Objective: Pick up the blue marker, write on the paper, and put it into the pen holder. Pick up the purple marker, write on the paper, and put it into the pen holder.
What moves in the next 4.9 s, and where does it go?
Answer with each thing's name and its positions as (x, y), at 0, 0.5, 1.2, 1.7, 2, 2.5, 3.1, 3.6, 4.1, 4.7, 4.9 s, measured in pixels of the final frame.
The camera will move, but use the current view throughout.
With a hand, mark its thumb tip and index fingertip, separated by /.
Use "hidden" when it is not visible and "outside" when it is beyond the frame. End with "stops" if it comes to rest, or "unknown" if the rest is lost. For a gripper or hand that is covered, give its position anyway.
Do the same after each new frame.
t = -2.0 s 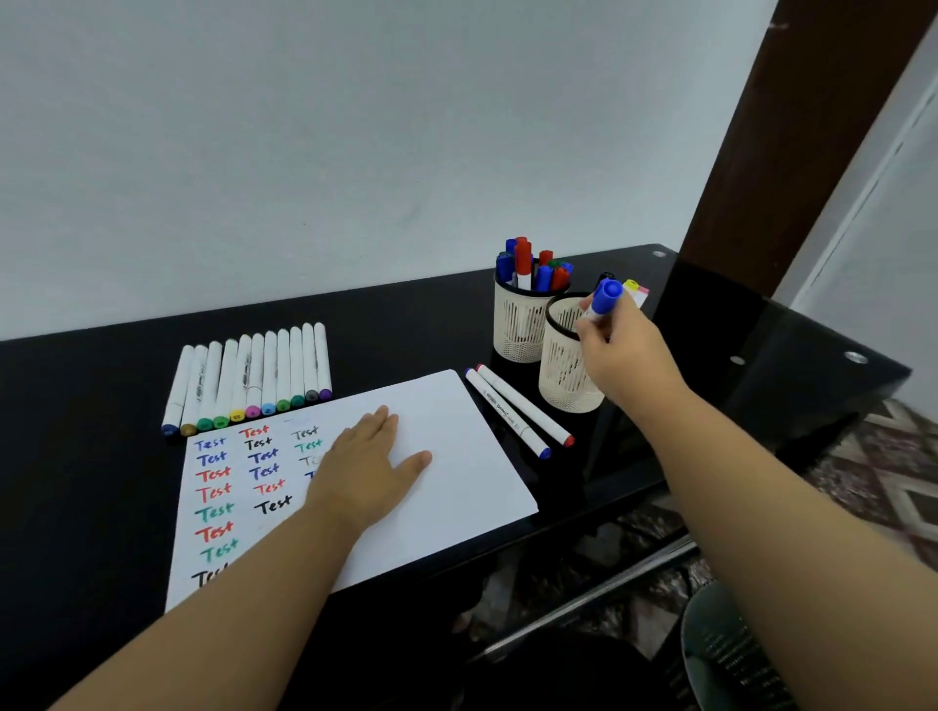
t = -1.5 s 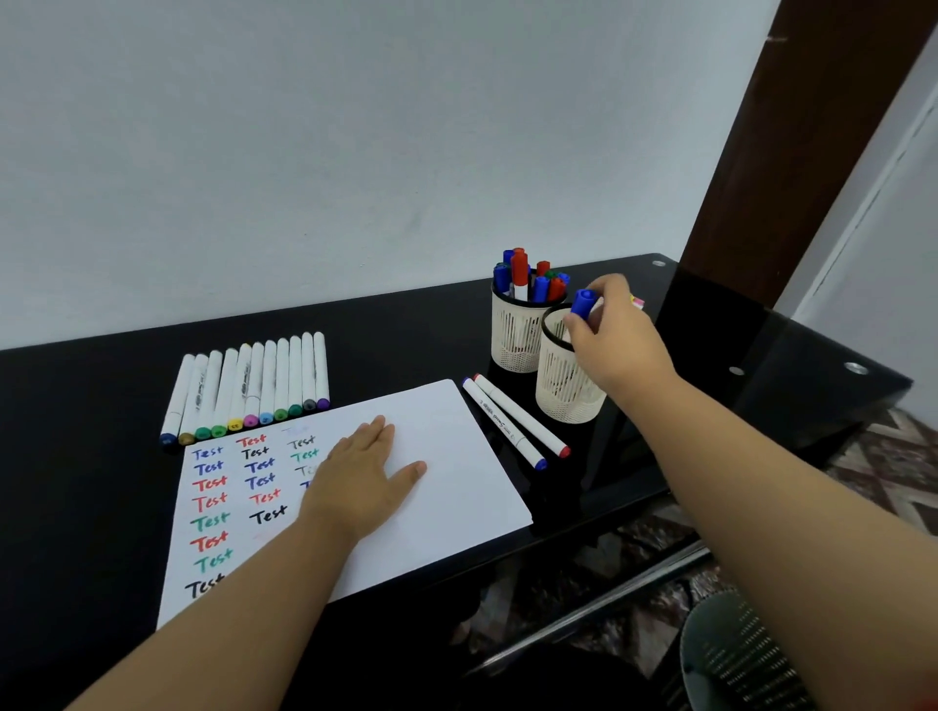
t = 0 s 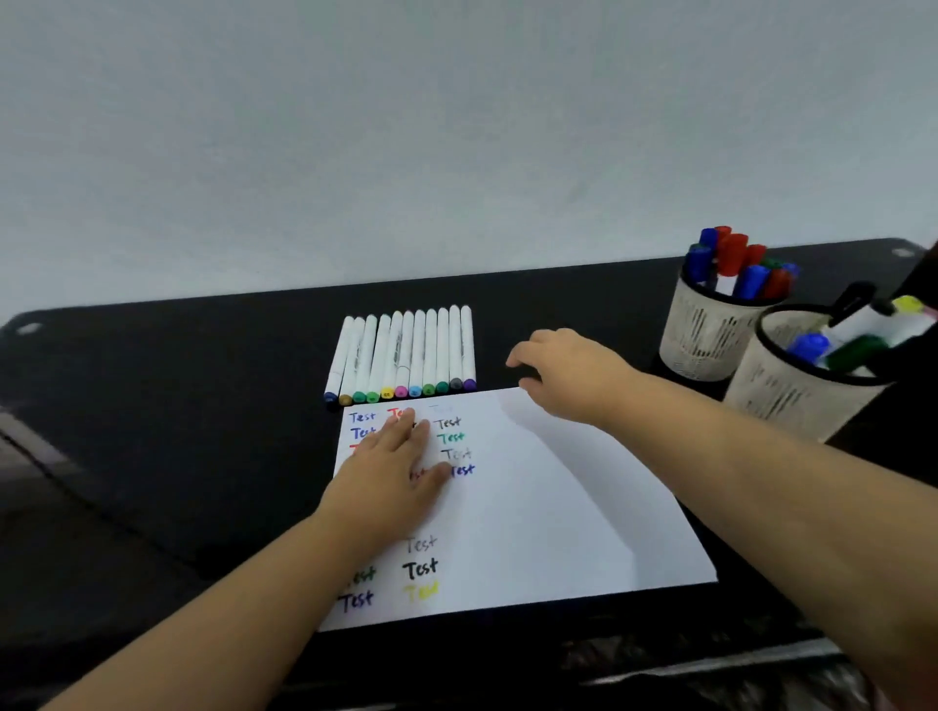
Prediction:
purple marker: (467, 347) (477, 348) (499, 411) (485, 466) (484, 458) (472, 458) (470, 455) (510, 427) (529, 437) stops
purple marker cap: hidden hidden (438, 414) (415, 507) (420, 508) (406, 504) (403, 505) (364, 498) (378, 485) stops
left hand: (450, 451)/(426, 402) (445, 453)/(423, 398) (448, 457)/(412, 392) (432, 500)/(429, 465) (440, 510)/(448, 490) (416, 503)/(424, 526) (414, 500)/(420, 517) (376, 499)/(382, 492) (385, 482)/(382, 453) stops
right hand: (518, 369)/(501, 350) (494, 373)/(466, 354) (515, 417)/(518, 406) (510, 428)/(501, 451) (449, 445)/(450, 471) (437, 443)/(427, 474) (440, 436)/(438, 468) (471, 411)/(470, 445) (480, 430)/(496, 465) (479, 437)/(496, 466) (480, 442)/(498, 471)

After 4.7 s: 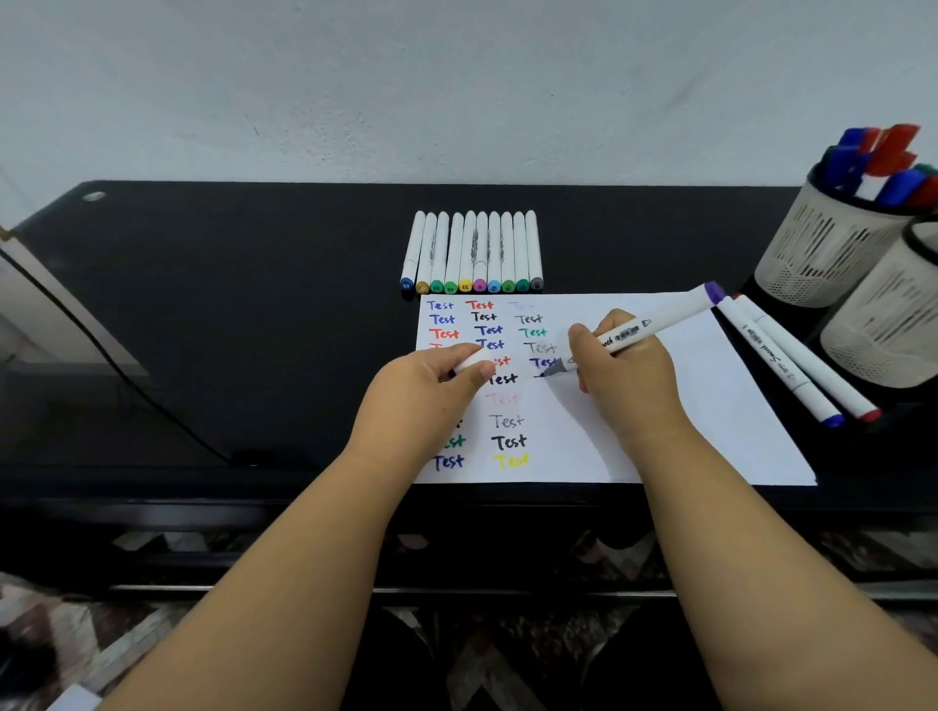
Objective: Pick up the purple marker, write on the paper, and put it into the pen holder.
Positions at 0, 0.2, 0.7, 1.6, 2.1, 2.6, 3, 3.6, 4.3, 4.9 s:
purple marker: (632, 331) (630, 332) (635, 333) (649, 332) (673, 320) (619, 331) (598, 337) (583, 345) (558, 335) (799, 302)
purple marker cap: (475, 361) (477, 361) (478, 359) (482, 362) (499, 367) (519, 369) (496, 365) (492, 369) (474, 366) hidden
left hand: (489, 352)/(475, 330) (489, 353)/(479, 332) (490, 350)/(479, 329) (494, 352)/(482, 332) (517, 367)/(512, 342) (540, 376)/(543, 340) (521, 371)/(516, 341) (517, 367)/(524, 352) (506, 366)/(511, 349) (649, 336)/(626, 297)
right hand: (577, 325)/(597, 353) (577, 331)/(600, 357) (579, 330)/(599, 355) (599, 329)/(620, 353) (603, 306)/(628, 332) (545, 325)/(573, 343) (565, 320)/(552, 336) (567, 343)/(569, 349) (629, 292)/(685, 279) (793, 289)/(766, 266)

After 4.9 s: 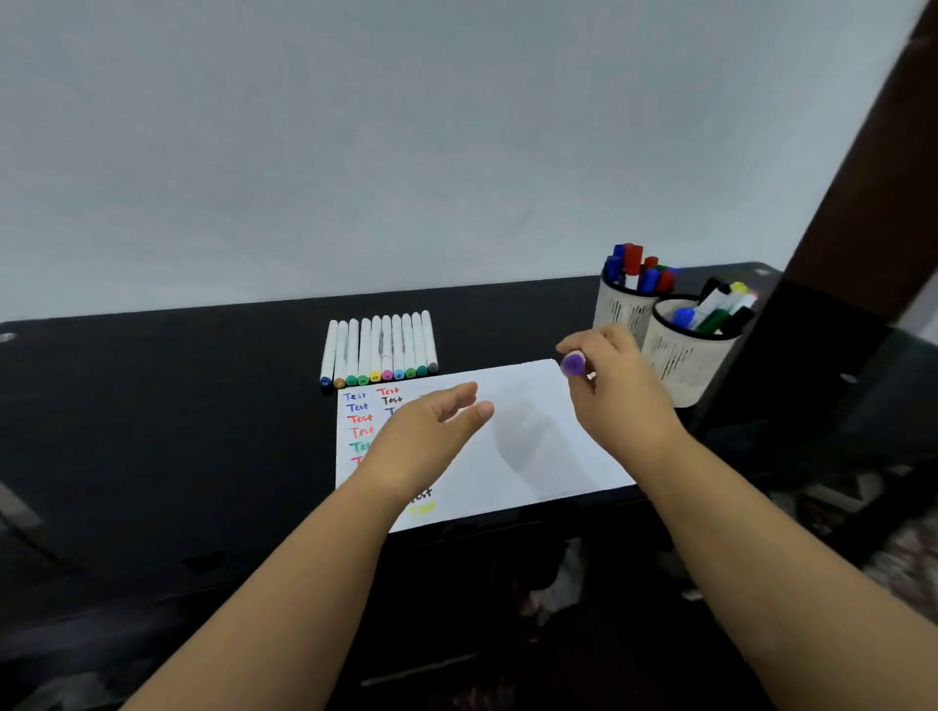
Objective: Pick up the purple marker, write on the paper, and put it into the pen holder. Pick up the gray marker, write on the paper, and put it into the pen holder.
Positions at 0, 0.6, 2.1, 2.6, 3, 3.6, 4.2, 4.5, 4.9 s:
purple marker: (575, 364) (718, 307) hidden (690, 314) stops
gray marker: (429, 340) (429, 340) (429, 340) (429, 340) (429, 340) (448, 338) (489, 372) (478, 403) (474, 411)
gray marker cap: hidden hidden hidden hidden hidden hidden (432, 395) (423, 435) (418, 440)
left hand: (490, 397)/(479, 373) (557, 413)/(526, 378) (528, 416)/(504, 385) (437, 418)/(418, 385) (427, 413)/(407, 378) (426, 413)/(408, 379) (437, 411)/(418, 378) (427, 434)/(427, 415) (424, 436)/(425, 414)
right hand: (573, 355)/(557, 343) (697, 301)/(692, 300) (649, 294)/(648, 290) (517, 340)/(520, 342) (463, 353)/(437, 334) (463, 353)/(434, 337) (507, 361)/(506, 361) (478, 384)/(472, 398) (466, 400)/(460, 406)

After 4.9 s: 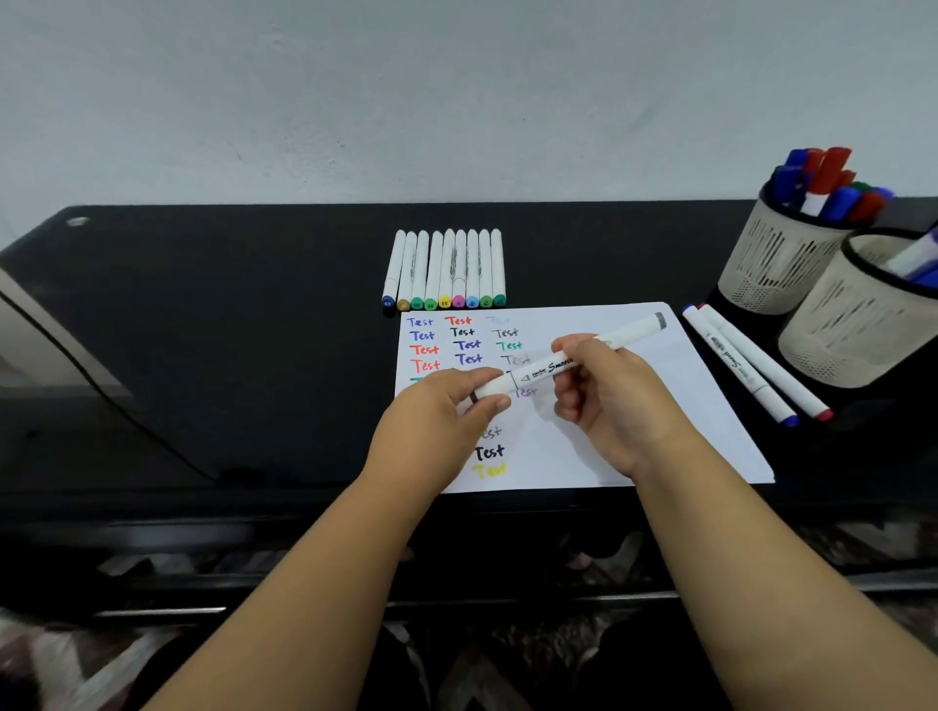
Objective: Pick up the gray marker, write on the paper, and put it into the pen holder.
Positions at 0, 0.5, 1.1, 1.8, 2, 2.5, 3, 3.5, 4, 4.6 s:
gray marker: (567, 359) (568, 354) (567, 345) (612, 331) (625, 349) (604, 362) (605, 365) (614, 365) (617, 366) (622, 364)
gray marker cap: (494, 387) (494, 389) (492, 385) (458, 381) (458, 380) (467, 371) (464, 373) (469, 376) stops
left hand: (503, 385)/(505, 356) (506, 385)/(516, 381) (493, 382)/(499, 413) (469, 380)/(476, 379) (469, 374)/(460, 356) (475, 365)/(465, 345) (471, 365)/(463, 344) (477, 368)/(468, 348) stops
right hand: (560, 345)/(552, 352) (536, 337)/(527, 361) (526, 330)/(534, 356) (564, 315)/(576, 342) (566, 330)/(588, 358) (543, 353)/(577, 380) (545, 360)/(577, 380) (559, 361)/(589, 381) (564, 364)/(595, 382) (571, 361)/(602, 378)

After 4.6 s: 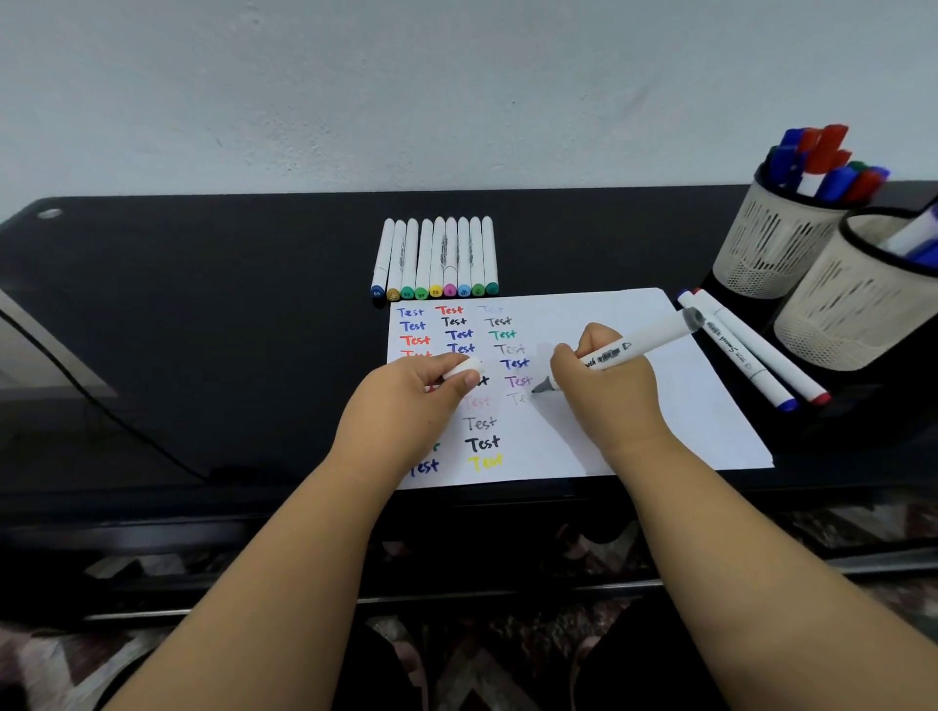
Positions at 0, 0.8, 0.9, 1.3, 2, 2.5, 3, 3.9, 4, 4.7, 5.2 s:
gray marker: (619, 350) (644, 339) (643, 341) (604, 358) (575, 334) (560, 335) (580, 349) outside outside outside outside
gray marker cap: (463, 369) (489, 380) (497, 382) (497, 390) (485, 369) (476, 365) (513, 359) hidden hidden hidden hidden
left hand: (472, 363)/(462, 342) (503, 384)/(507, 359) (513, 389)/(516, 363) (514, 395)/(524, 383) (498, 371)/(506, 350) (489, 359)/(486, 336) (534, 362)/(532, 333) (644, 348)/(609, 302) stops
right hand: (567, 348)/(598, 364) (558, 325)/(600, 351) (554, 327)/(596, 354) (516, 352)/(535, 374) (539, 344)/(548, 347) (570, 293)/(591, 308) (590, 350)/(571, 328) outside outside/(929, 229) (888, 229)/(893, 248) (893, 223)/(904, 221)

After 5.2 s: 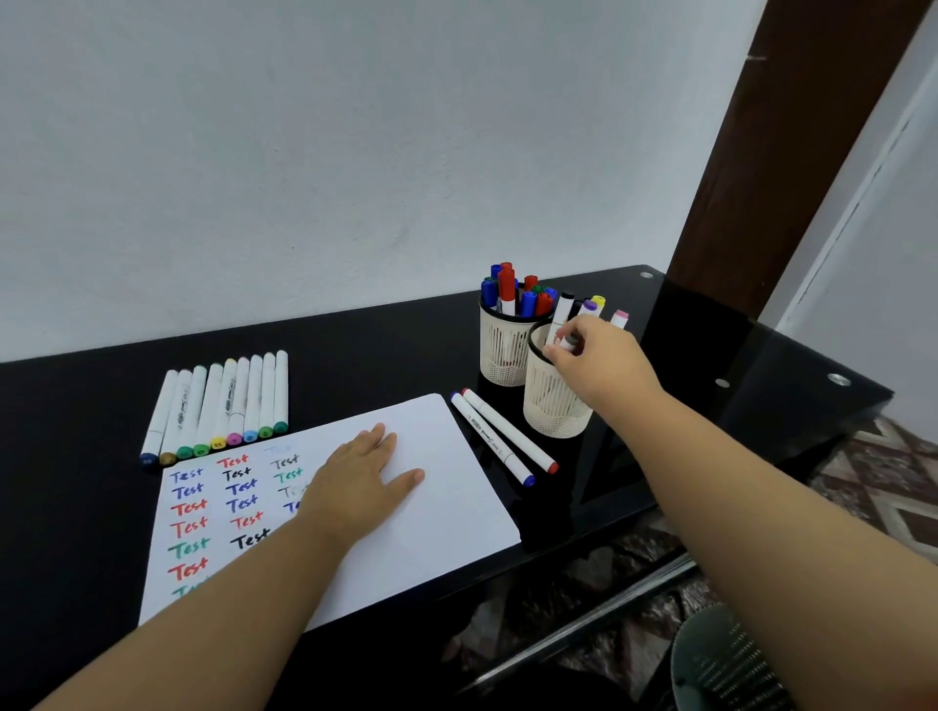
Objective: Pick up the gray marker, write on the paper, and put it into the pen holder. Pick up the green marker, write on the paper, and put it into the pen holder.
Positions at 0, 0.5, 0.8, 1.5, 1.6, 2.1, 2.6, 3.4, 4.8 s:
green marker: (280, 391) (280, 391) (280, 391) (279, 390) (285, 390) (309, 373) (319, 476) (312, 490) (316, 485)
left hand: (417, 464)/(391, 424) (380, 497)/(361, 452) (302, 525)/(289, 478) (246, 519)/(234, 468) (246, 520)/(235, 467) (246, 522)/(233, 471) (239, 523)/(224, 479) (234, 560)/(244, 567) (231, 558)/(241, 588)
right hand: (547, 338)/(557, 333) (493, 365)/(493, 349) (392, 416)/(392, 395) (310, 410)/(260, 401) (308, 408)/(264, 403) (317, 390)/(312, 375) (353, 465)/(344, 455) (307, 470)/(303, 493) (265, 488)/(265, 516)

